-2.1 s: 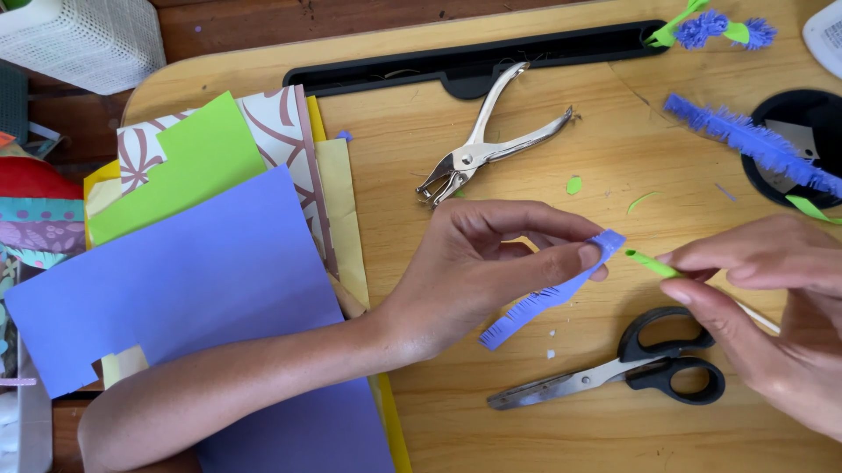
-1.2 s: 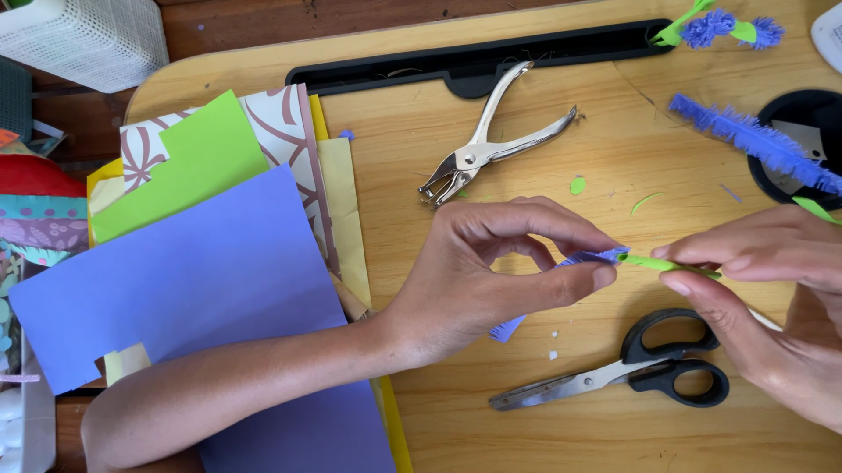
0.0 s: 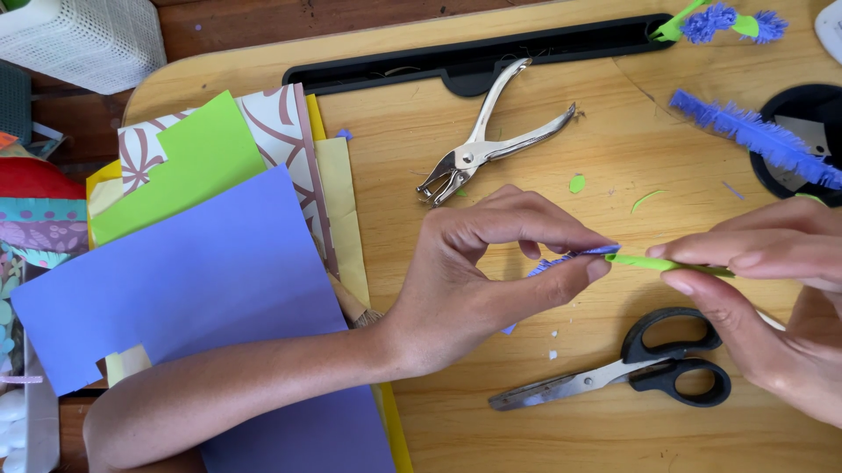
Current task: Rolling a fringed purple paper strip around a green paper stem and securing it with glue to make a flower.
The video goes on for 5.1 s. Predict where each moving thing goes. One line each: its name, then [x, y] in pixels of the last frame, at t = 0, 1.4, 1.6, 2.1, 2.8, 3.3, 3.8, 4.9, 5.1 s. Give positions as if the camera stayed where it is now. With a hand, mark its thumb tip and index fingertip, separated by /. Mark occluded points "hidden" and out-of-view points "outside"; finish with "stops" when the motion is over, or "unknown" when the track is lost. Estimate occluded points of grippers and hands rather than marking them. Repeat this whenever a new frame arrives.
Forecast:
fringed purple paper strip: [566, 259] [562, 256] [558, 259] [564, 268] [557, 265] [569, 263] [595, 255] stops
green paper stem: [666, 265] [674, 252] [671, 254] [669, 261] [668, 272] [665, 261] hidden [645, 259] [651, 255]
left hand: [599, 270]/[606, 248] [606, 279]/[599, 193] [598, 265]/[598, 252] [603, 281]/[597, 260] [594, 271]/[593, 259] [599, 271]/[603, 249] [598, 274]/[599, 262] [598, 266]/[603, 251] [595, 265]/[601, 248]
right hand: [676, 270]/[740, 255] [644, 274]/[731, 226] [643, 272]/[728, 228] [626, 271]/[710, 261] [644, 268]/[660, 250] [634, 279]/[711, 230] [639, 271]/[706, 205] [633, 276]/[707, 231] [627, 275]/[708, 233]

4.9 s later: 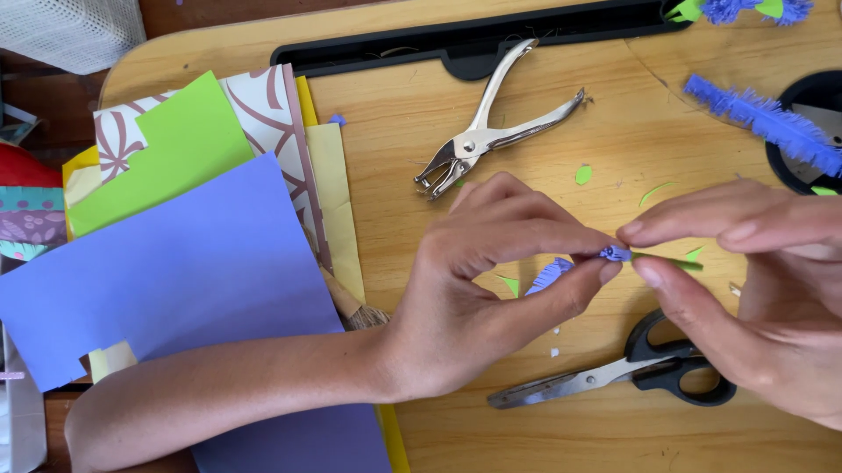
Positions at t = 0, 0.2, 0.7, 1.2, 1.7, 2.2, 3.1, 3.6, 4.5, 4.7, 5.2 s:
fringed purple paper strip: [608, 255] [608, 253] [597, 251] [599, 246] [596, 245] [587, 240] [604, 245] [602, 240] [597, 242] [599, 241] [594, 233]
green paper stem: [664, 260] [668, 255] hidden hidden hidden [644, 261] hidden hidden hidden hidden [656, 252]
left hand: [614, 268]/[620, 253] [610, 267]/[618, 249] [613, 279]/[616, 240] [606, 268]/[611, 251] [606, 267]/[610, 243] [606, 259]/[605, 244] [611, 258]/[620, 241] [603, 253]/[609, 227] [605, 257]/[600, 247] [604, 258]/[606, 247] [608, 255]/[599, 235]
right hand: [646, 276]/[733, 231] [639, 274]/[736, 233] [655, 270]/[741, 203] [643, 257]/[736, 219] [628, 268]/[674, 273] [663, 264]/[738, 223] [638, 265]/[723, 217] [634, 256]/[720, 223] [642, 259]/[720, 191] [639, 253]/[722, 208] [654, 258]/[718, 239]

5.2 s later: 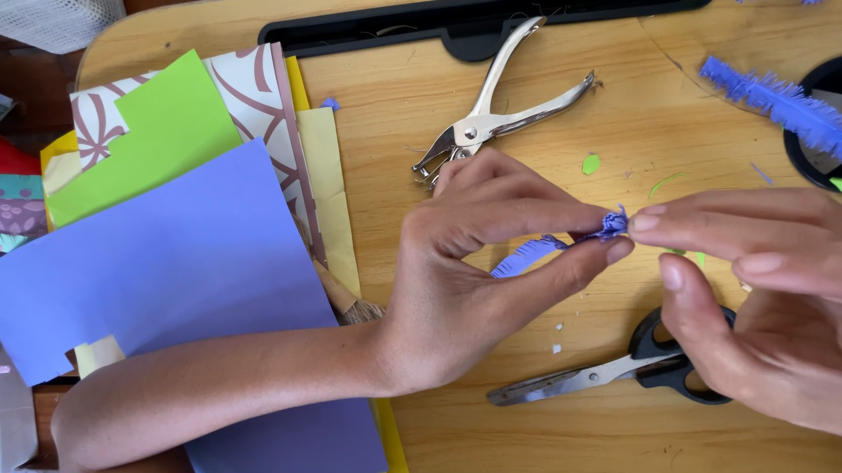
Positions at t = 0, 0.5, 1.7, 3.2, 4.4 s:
green paper stem: [674, 250] [648, 240] [702, 259] [668, 258] [682, 259]
left hand: [621, 253]/[613, 231] [620, 250]/[623, 233] [620, 260]/[630, 195] [614, 248]/[616, 225] [620, 255]/[623, 238]
right hand: [668, 255]/[745, 238] [654, 265]/[683, 209] [657, 257]/[673, 233] [656, 246]/[654, 218] [649, 246]/[658, 230]

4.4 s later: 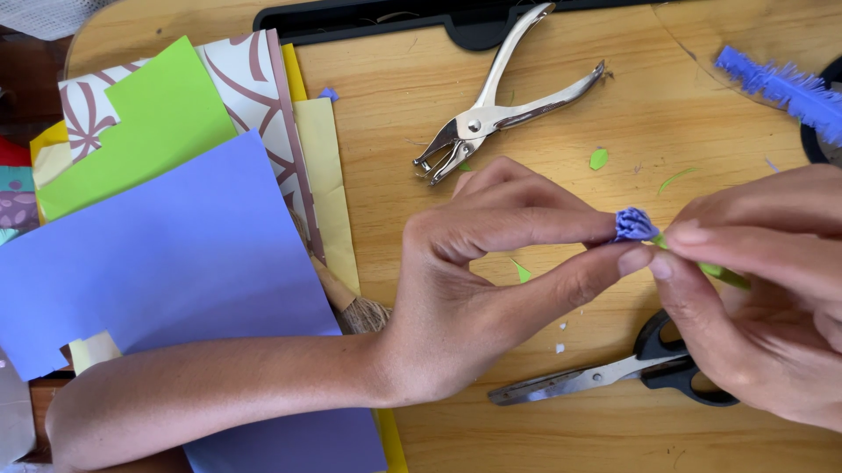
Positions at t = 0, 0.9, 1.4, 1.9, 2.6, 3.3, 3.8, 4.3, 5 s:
fringed purple paper strip: [631, 226] [632, 241] [644, 231] [634, 230] [638, 254] [635, 242] [635, 232] [635, 232] [635, 244]
green paper stem: [697, 263] [728, 272] [730, 268] [715, 267] [695, 266] [702, 261] [692, 250] [707, 264] [679, 260]
left hand: [635, 261]/[639, 243] [635, 268]/[636, 217] [634, 270]/[639, 247] [631, 267]/[637, 246] [638, 273]/[636, 257] [632, 269]/[631, 243] stops
right hand: [662, 248]/[673, 233] [679, 258]/[687, 230] [679, 254]/[684, 230] [661, 247]/[668, 231] [668, 275]/[679, 240] [680, 264]/[695, 227] [675, 253]/[722, 210] [667, 251]/[692, 241] [667, 274]/[681, 226]

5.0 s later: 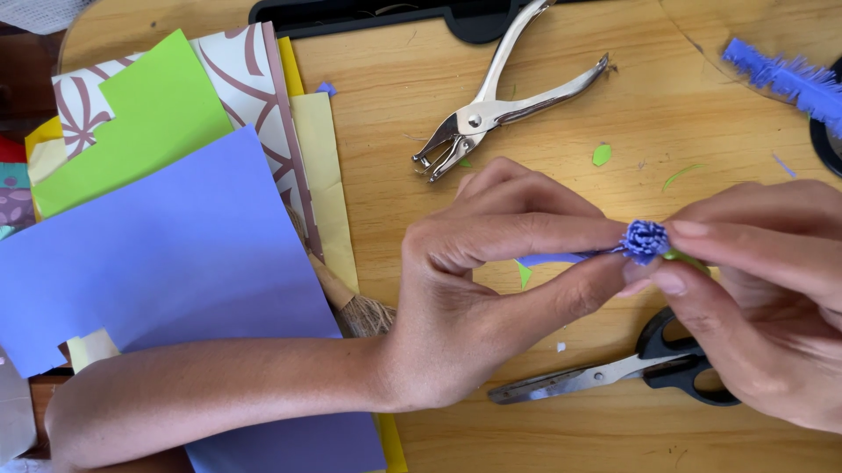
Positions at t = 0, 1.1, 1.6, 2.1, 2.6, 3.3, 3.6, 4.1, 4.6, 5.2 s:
fringed purple paper strip: [639, 243] [653, 231] [636, 236] [642, 238] [656, 229] [650, 234] [644, 240] [639, 242] [630, 234] [636, 216]
green paper stem: [684, 259] [679, 249] [672, 251] [664, 254] [685, 246] [685, 252] [687, 255] [691, 259] [682, 266] [673, 235]
left hand: [630, 267]/[639, 245] [637, 273]/[645, 253] [632, 270]/[637, 249] [632, 267]/[643, 237] [638, 272]/[633, 237] [636, 270]/[643, 227] [641, 272]/[635, 252] [647, 279]/[641, 247] [633, 271]/[637, 244] [632, 266]/[626, 185]
right hand: [671, 273]/[687, 224] [672, 257]/[698, 225] [668, 261]/[671, 236] [672, 264]/[678, 236] [695, 255]/[702, 228] [684, 263]/[702, 233] [680, 268]/[696, 238] [670, 262]/[735, 238] [672, 276]/[703, 234] [679, 256]/[689, 218]

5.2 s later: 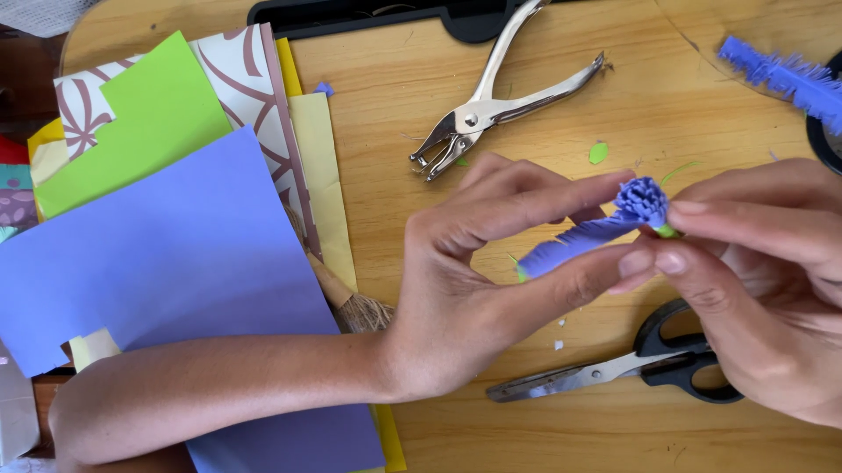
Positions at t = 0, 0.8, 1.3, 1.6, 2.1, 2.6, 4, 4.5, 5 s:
fringed purple paper strip: [629, 213] [628, 229] [640, 204] [641, 200] [639, 211] [632, 220] [643, 224] [633, 236] [640, 216]
green paper stem: [668, 233] [688, 269] [632, 262] [647, 238] [650, 232] [648, 243] [668, 243] [662, 244] [657, 245]
left hand: [625, 262]/[618, 182] [622, 264]/[628, 246] [623, 249]/[623, 224] [634, 256]/[632, 207] [632, 260]/[634, 235] [625, 262]/[627, 235] [626, 255]/[627, 238] [630, 273]/[634, 248] [631, 254]/[638, 234]
right hand: [674, 253]/[683, 216] [639, 251]/[672, 238] [648, 259]/[696, 215] [658, 249]/[680, 213] [648, 242]/[695, 221] [635, 254]/[687, 239] [649, 243]/[689, 225] [640, 253]/[677, 239] [654, 262]/[673, 226]

